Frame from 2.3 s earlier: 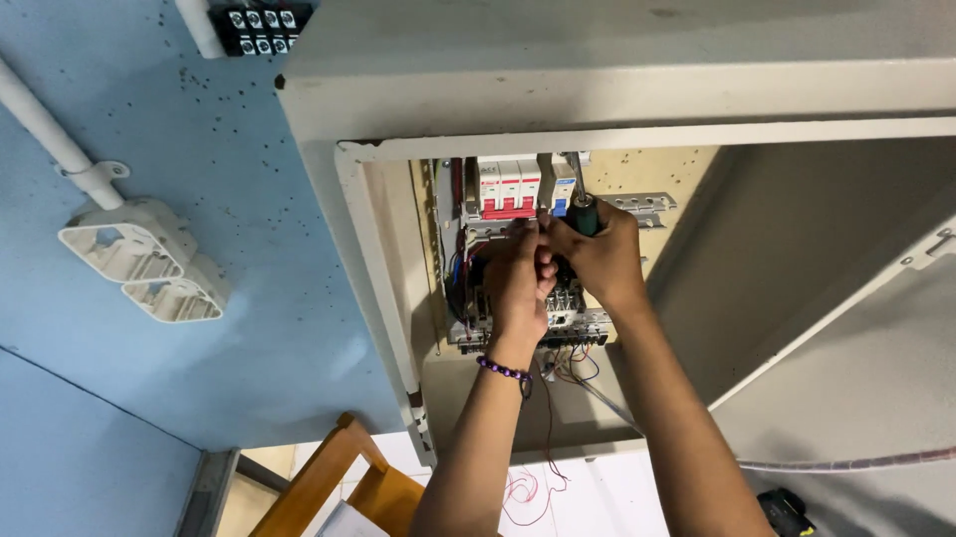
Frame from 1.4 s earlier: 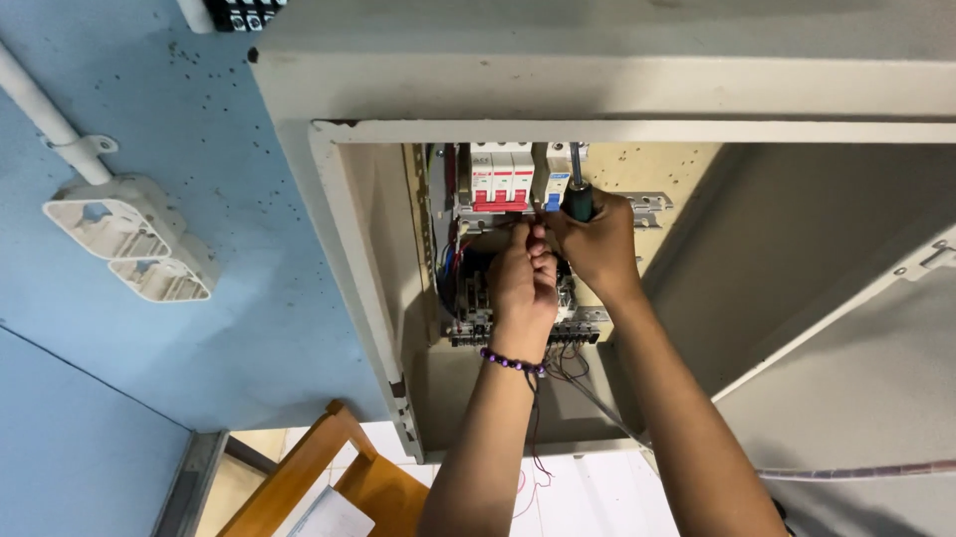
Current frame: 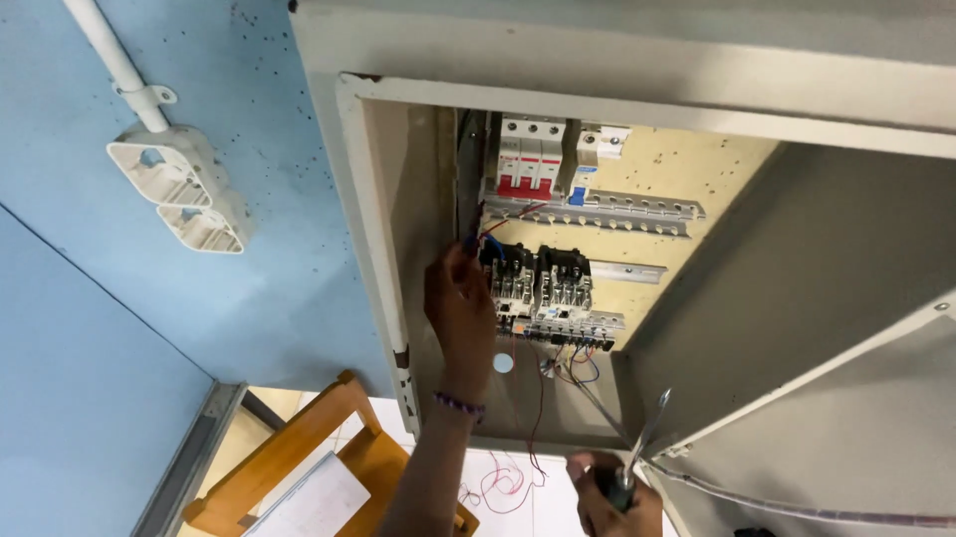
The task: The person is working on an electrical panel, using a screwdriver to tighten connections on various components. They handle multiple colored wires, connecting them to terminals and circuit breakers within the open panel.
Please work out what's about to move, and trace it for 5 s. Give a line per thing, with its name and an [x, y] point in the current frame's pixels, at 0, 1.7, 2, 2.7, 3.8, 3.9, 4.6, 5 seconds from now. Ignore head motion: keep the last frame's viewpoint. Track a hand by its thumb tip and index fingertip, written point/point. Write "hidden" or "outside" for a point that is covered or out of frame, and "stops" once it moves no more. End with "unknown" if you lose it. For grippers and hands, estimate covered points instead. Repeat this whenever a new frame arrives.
green-handled screwdriver: [633, 459] hidden hidden outside [596, 388] [585, 383] [626, 359] [629, 345]
long red wire: hidden [495, 386] [479, 437] [449, 469] [551, 377] stops
red wire: [539, 415] [539, 415] [539, 415] [539, 415] [559, 374] [556, 367] [560, 335] [566, 325]
left hand: [475, 265]/[462, 245] [489, 395]/[500, 391] [469, 443]/[490, 443] [418, 528]/outside [535, 347]/[533, 341] [531, 348]/[529, 344] [515, 342]/[511, 338] [521, 342]/[513, 338]

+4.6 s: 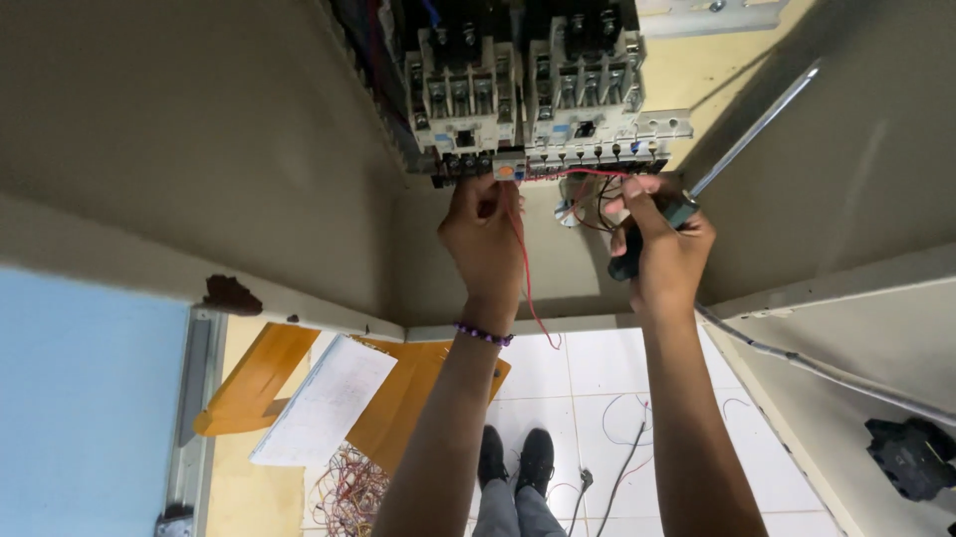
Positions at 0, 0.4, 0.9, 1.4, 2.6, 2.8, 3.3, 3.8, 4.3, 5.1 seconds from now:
green-handled screwdriver: [702, 185] [703, 159] [699, 160] [707, 170] [689, 176] [687, 180] [686, 189] [699, 190] [696, 155] [702, 164]
red wire: [586, 170] [597, 147] [608, 138] [636, 132] [631, 148] [633, 141] [649, 142] [675, 133] [657, 129] [656, 137]
left hand: [514, 184]/[508, 178] [524, 182]/[511, 178] [558, 169]/[561, 173] [615, 165]/[620, 165] [585, 186]/[587, 185] [586, 169]/[589, 162] [603, 155]/[601, 150] [588, 151]/[600, 156] [581, 159]/[593, 169] [589, 153]/[588, 162]
right hand: [628, 183]/[629, 185] [636, 158]/[638, 169] [641, 155]/[638, 180] [649, 158]/[640, 169] [625, 158]/[626, 166] [627, 163]/[631, 175] [622, 182]/[628, 186] [642, 178]/[640, 179] [649, 142]/[644, 162] [649, 147]/[644, 173]

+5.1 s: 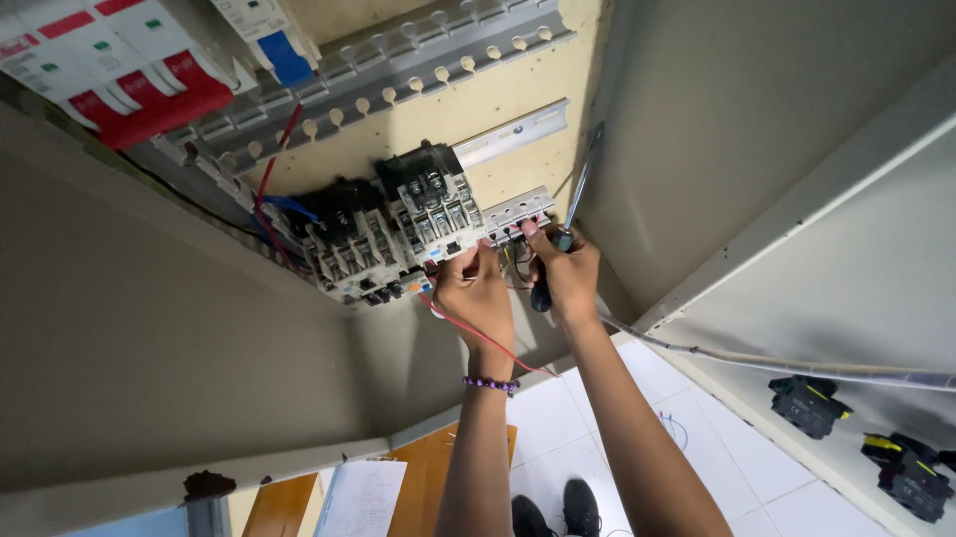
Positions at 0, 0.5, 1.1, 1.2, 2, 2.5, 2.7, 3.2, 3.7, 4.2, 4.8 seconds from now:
green-handled screwdriver: [569, 222] [553, 245] [550, 242] [549, 243] [550, 244] [554, 247] [558, 248] [557, 252] [556, 250] [608, 338] [615, 383]
left hand: [480, 243]/[481, 251] [479, 249]/[483, 242] [481, 249]/[480, 245] [472, 257]/[474, 255] [496, 252]/[505, 261] [487, 248]/[498, 262] [493, 251]/[504, 266] [508, 252]/[518, 264] [503, 255]/[511, 274] [499, 256]/[508, 269] [501, 251]/[502, 278]
right hand: [525, 224]/[530, 242] [500, 259]/[501, 251] [499, 248]/[498, 253] [504, 247]/[503, 259] [511, 242]/[511, 259] [508, 253]/[504, 253] [508, 260]/[509, 253] [520, 261]/[521, 255] [512, 261]/[512, 255] [557, 338]/[557, 336] [577, 388]/[577, 392]

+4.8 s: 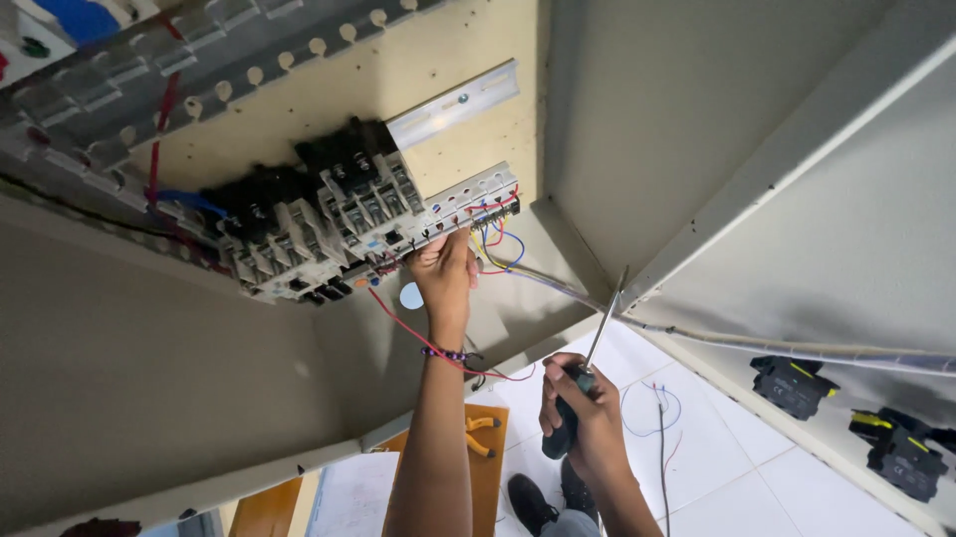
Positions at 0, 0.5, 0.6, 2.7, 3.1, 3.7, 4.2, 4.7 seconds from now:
green-handled screwdriver: [587, 362] [587, 367] [588, 368] [523, 297] [525, 306] [515, 302] stops
left hand: [464, 229]/[466, 259] [464, 233]/[468, 262] [465, 232]/[461, 269] [518, 299]/[535, 298] [530, 302]/[549, 307] [518, 309]/[533, 307] [521, 313]/[525, 303] [519, 313]/[525, 304]
right hand: [547, 370]/[548, 374] [551, 374]/[550, 380] [552, 376]/[550, 382] [560, 329]/[531, 338] [557, 329]/[533, 355] [537, 338]/[536, 340] [503, 355]/[538, 331] [515, 334]/[531, 340]

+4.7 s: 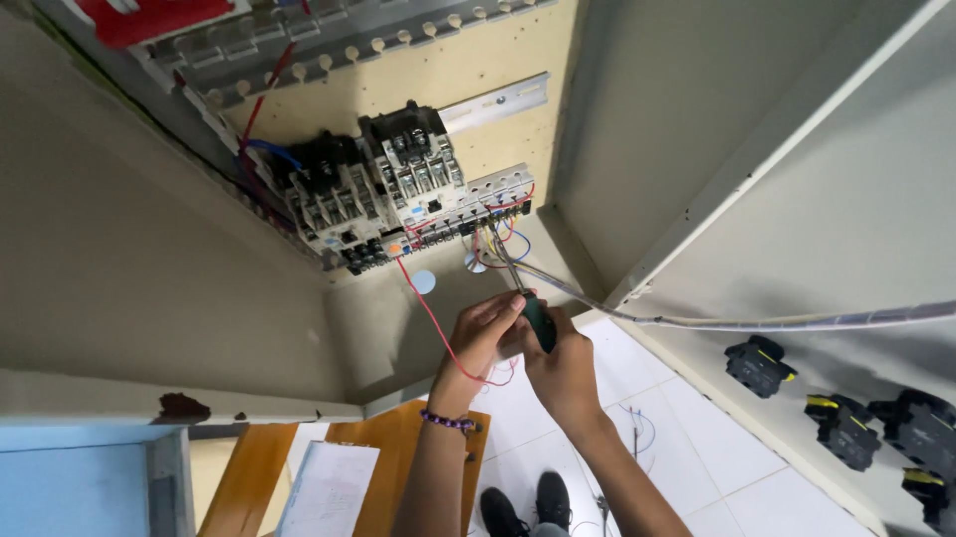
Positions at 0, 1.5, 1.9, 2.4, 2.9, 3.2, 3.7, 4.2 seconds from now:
green-handled screwdriver: [523, 291] [546, 190] [553, 168] [525, 362] [572, 432] [584, 435] [546, 405] [582, 468]
long red wire: [439, 328] [439, 328] [442, 318] [428, 352] [479, 388] [476, 360] [472, 355] [435, 344]
left hand: [527, 297]/[531, 293] [476, 300]/[495, 291] [448, 304]/[477, 293] [442, 367]/[455, 346] [502, 419]/[513, 405] [530, 444]/[546, 418] [550, 447]/[549, 462] [543, 487]/[561, 487]
right hand: [521, 318]/[534, 327] [508, 190]/[515, 190] [521, 182]/[533, 186] [496, 379]/[501, 394] [549, 464]/[546, 458] [545, 454]/[547, 462] [529, 427]/[528, 427] [555, 487]/[554, 488]

